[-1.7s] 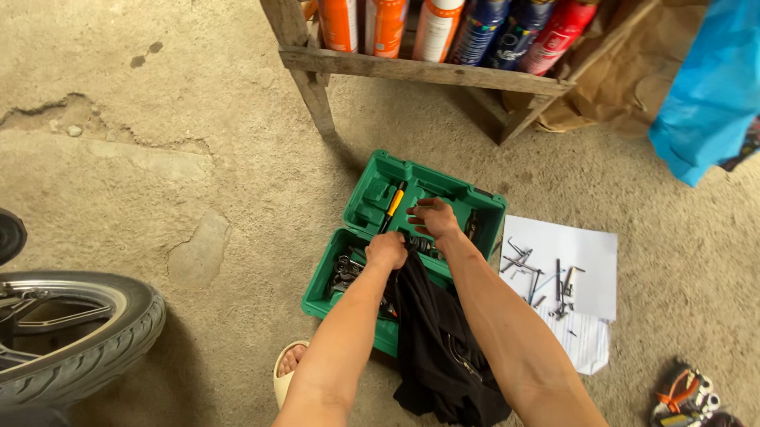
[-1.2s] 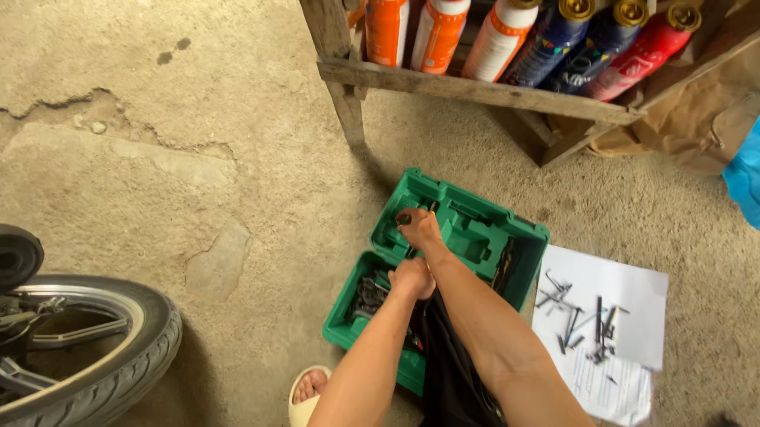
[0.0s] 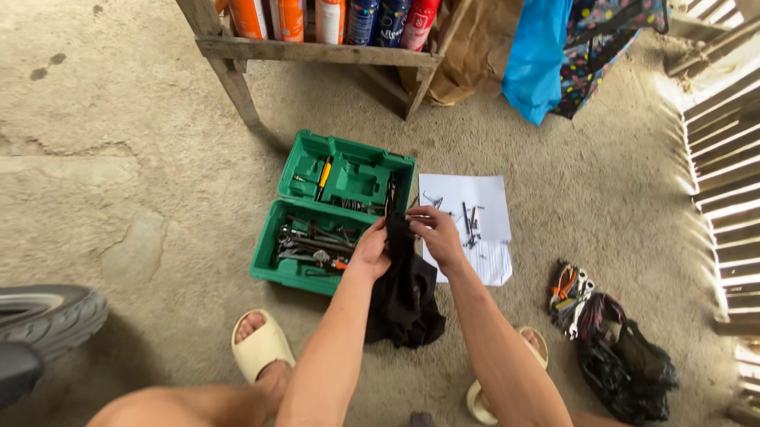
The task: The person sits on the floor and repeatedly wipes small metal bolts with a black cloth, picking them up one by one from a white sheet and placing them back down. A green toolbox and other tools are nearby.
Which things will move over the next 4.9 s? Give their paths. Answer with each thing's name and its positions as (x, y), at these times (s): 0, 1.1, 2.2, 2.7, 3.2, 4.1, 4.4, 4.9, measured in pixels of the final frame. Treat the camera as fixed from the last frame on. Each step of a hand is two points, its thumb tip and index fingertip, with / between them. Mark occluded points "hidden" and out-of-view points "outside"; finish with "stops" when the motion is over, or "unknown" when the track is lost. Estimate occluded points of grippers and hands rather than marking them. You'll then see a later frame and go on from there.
black cloth: (404, 297) (433, 343) (436, 344) (442, 338) (436, 335) (440, 340) (450, 344) (445, 335)
thin dark metal tool bit: (406, 215) (482, 292) (472, 281) hidden hidden (472, 282) (479, 283) (490, 285)
left hand: (395, 227)/(398, 219) (449, 309)/(453, 305) (450, 300)/(458, 309) (450, 290)/(462, 294) (450, 283)/(459, 293) (449, 292)/(449, 307) (453, 288)/(466, 297) (456, 288)/(468, 291)
right hand: (414, 226)/(410, 215) (492, 277)/(487, 270) (480, 266)/(475, 271) (467, 278)/(461, 282) (465, 274)/(460, 281) (481, 265)/(472, 272) (465, 282)/(459, 285) (511, 267)/(504, 272)

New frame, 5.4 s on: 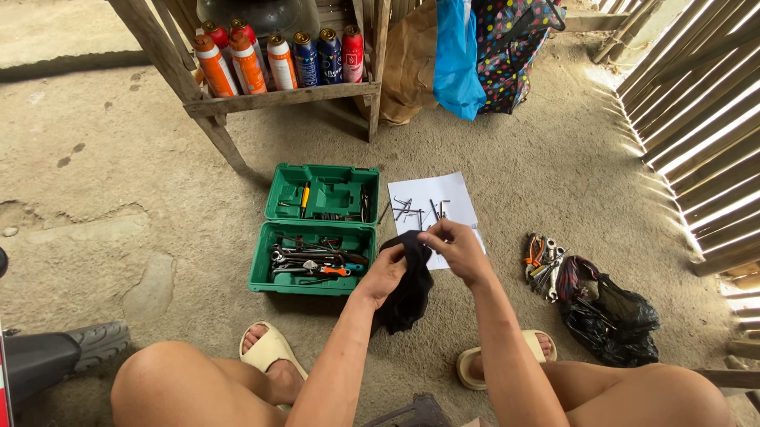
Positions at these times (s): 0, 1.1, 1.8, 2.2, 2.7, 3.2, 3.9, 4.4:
black cloth: (406, 285) (405, 290) (411, 291) (412, 303) (402, 302) (391, 310) (401, 302) (399, 302)
thin dark metal tool bit: hidden hidden (422, 237) (466, 221) (422, 239) (398, 252) (376, 216) (371, 208)
left hand: (415, 252)/(424, 250) (398, 244)/(409, 241) (408, 242)/(420, 243) (413, 267)/(420, 269) (382, 293)/(376, 275) (363, 311)/(363, 286) (378, 279)/(378, 280) (383, 285)/(382, 286)
right hand: (422, 235)/(425, 241) (409, 240)/(402, 236) (426, 228)/(418, 225) (489, 211)/(481, 212) (443, 232)/(436, 236) (406, 252)/(405, 251) (373, 216)/(375, 215) (372, 208)/(378, 204)

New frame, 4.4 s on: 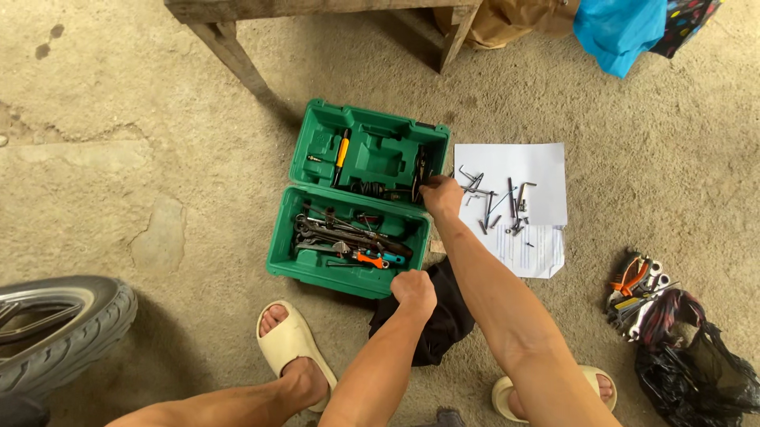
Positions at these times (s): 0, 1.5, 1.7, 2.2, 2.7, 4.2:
right hand: (423, 188)/(432, 181) (393, 194)/(408, 188) (401, 196)/(410, 191) (471, 232)/(479, 220) (482, 206)/(494, 192) (486, 219)/(487, 217)

